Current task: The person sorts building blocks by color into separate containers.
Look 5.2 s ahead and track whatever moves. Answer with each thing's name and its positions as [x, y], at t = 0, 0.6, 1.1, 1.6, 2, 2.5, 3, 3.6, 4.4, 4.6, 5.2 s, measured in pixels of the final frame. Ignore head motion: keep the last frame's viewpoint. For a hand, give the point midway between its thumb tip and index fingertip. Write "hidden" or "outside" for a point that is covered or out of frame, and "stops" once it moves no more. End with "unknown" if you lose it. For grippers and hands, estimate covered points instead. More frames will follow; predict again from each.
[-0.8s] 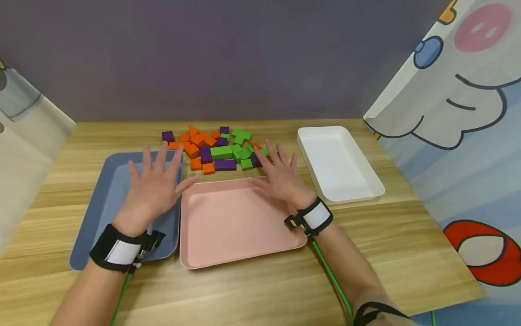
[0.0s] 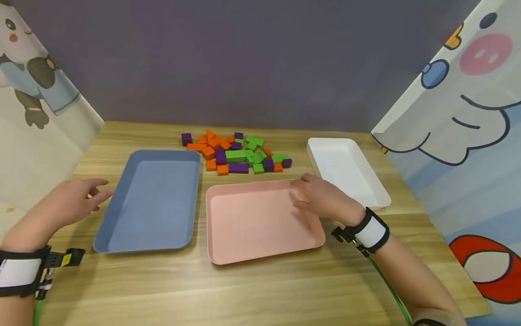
blue tray: [153, 199] [156, 200] [164, 207] [167, 218] [170, 224] stops
pink tray: [262, 221] [270, 218] [285, 216] stops
small purple block: [287, 163] [287, 163] [287, 163] [287, 163] [287, 163] [286, 163] [286, 156] [223, 195] [198, 258] [198, 259] [202, 257]
left hand: [110, 188] [119, 193] [127, 200] [129, 212] [142, 188] [151, 171] [151, 171] [151, 174] stops
right hand: [295, 196] [316, 205] [330, 209] [304, 170] [290, 161] [288, 165] [286, 159] [223, 199] [199, 260] [200, 261] [219, 205]

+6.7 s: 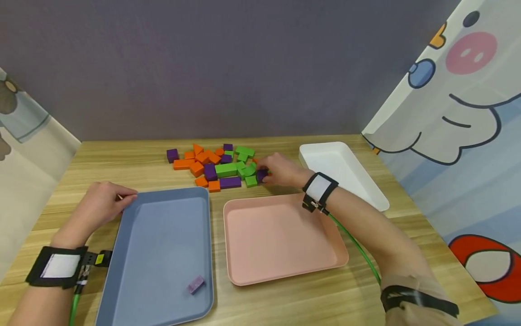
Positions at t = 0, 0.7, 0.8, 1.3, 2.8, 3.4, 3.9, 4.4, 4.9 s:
purple cube: [261, 176] [223, 192] [213, 204] [191, 246] [195, 258] stops
right hand: [261, 177] [221, 196] [212, 206] [188, 250] [202, 211] [232, 184] [230, 188] [230, 187] [223, 180]

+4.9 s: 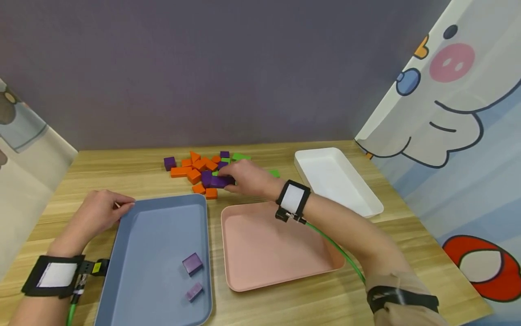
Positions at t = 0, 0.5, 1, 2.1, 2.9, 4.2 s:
long purple block: [221, 182] [183, 224] [182, 237] [187, 243] stops
right hand: [220, 185] [183, 227] [182, 241] [186, 244] [200, 184] [196, 181]

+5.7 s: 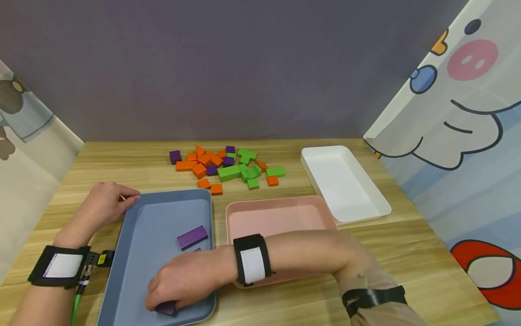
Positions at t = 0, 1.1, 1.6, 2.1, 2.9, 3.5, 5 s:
purple square block: [212, 170] [212, 170] [210, 170] [209, 169] [210, 173] [197, 172] [157, 283]
right hand: [161, 315] [163, 251] [194, 178] [208, 173] [211, 176] [194, 176] [153, 285]

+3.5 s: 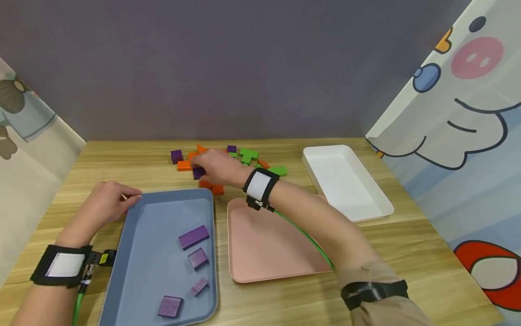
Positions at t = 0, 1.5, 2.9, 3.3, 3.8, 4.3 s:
purple square block: [199, 172] [160, 282] stops
purple cube: [230, 162] [230, 162] hidden [229, 161] [231, 162] [216, 157]
right hand: [196, 176] [156, 285] [209, 170] [227, 163] [230, 163] [212, 161]

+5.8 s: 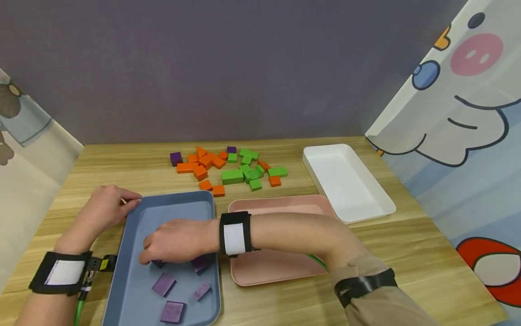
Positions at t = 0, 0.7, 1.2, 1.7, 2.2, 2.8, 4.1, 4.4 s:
small purple block: [231, 149] [231, 149] [230, 150] [229, 150] [231, 151] [232, 152] [176, 200] [175, 230]
right hand: [150, 266] [173, 221] [217, 157] [228, 151] [232, 152] [233, 153] [174, 201] [171, 228]

